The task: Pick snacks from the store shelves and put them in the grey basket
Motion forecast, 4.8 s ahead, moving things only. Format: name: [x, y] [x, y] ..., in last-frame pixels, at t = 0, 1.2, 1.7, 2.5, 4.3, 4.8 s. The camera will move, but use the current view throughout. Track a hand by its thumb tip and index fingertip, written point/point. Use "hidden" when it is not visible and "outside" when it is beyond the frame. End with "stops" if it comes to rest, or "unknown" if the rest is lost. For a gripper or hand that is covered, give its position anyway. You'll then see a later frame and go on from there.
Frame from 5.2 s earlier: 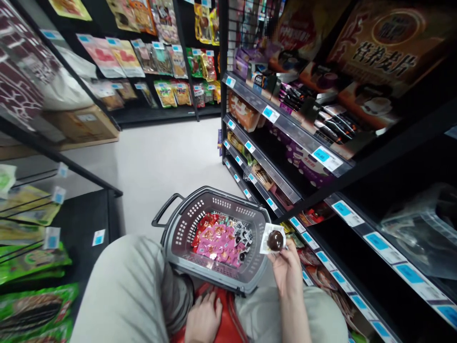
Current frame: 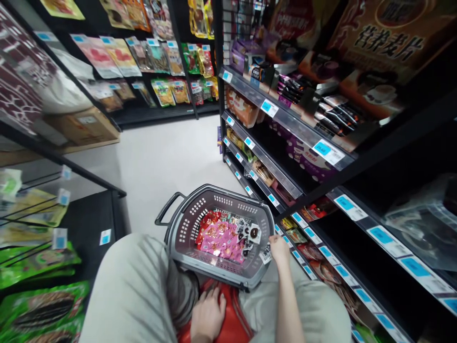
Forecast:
dark round snack in white wrapper: [266, 254] [270, 243] [267, 239] [298, 238] hidden hidden
right hand: [270, 238]/[269, 240] [278, 233]/[280, 239] [278, 237]/[276, 239] [283, 239]/[289, 234] [378, 228]/[372, 221] unknown

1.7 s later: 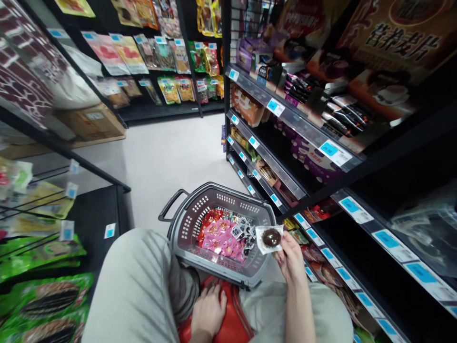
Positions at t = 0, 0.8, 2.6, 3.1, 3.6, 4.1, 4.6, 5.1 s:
dark round snack in white wrapper: [270, 238] [301, 238] hidden hidden hidden hidden hidden hidden
dark round snack in white wrapper: hidden hidden hidden hidden outside [293, 241] [287, 241] [281, 239]
right hand: [281, 237]/[279, 239] [286, 239]/[292, 235] [383, 232]/[377, 224] unknown

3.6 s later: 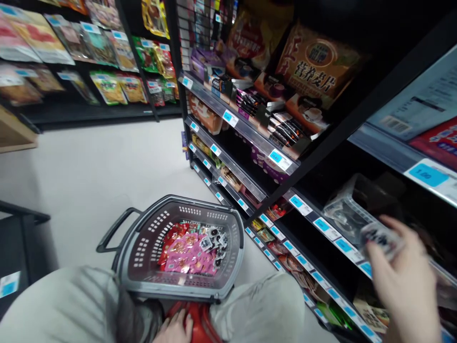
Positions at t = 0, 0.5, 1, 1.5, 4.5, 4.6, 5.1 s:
dark round snack in white wrapper: [381, 239] [252, 242] [247, 244] [243, 242] hidden hidden hidden
dark round snack in white wrapper: hidden hidden hidden hidden [277, 256] [274, 255] [305, 268]
right hand: [360, 237]/[373, 215] [267, 234]/[253, 234] [248, 252]/[249, 236] [234, 244]/[243, 239] [285, 269]/[269, 256] [281, 268]/[267, 254] [286, 261]/[289, 275]

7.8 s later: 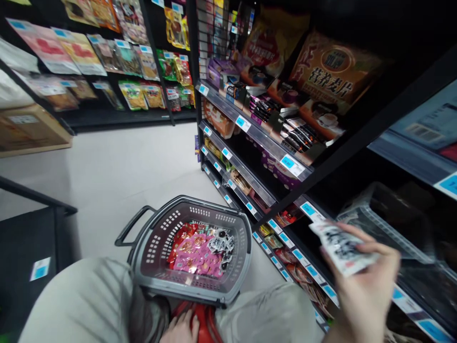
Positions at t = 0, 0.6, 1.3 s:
dark round snack in white wrapper: [344, 248] [252, 256] [261, 252]
right hand: [324, 248]/[362, 245] [239, 255]/[257, 247] [269, 246]/[258, 239]

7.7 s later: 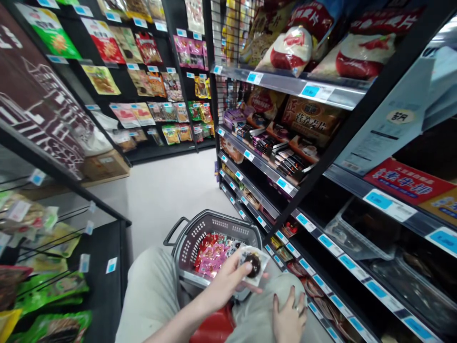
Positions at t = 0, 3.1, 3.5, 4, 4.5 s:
dark round snack in white wrapper: hidden [306, 270] [269, 285] [260, 323] [270, 299]
right hand: [278, 295]/[294, 288] [324, 274]/[329, 265] [281, 292]/[279, 284] [282, 327]/[280, 336] [282, 308]/[277, 305]

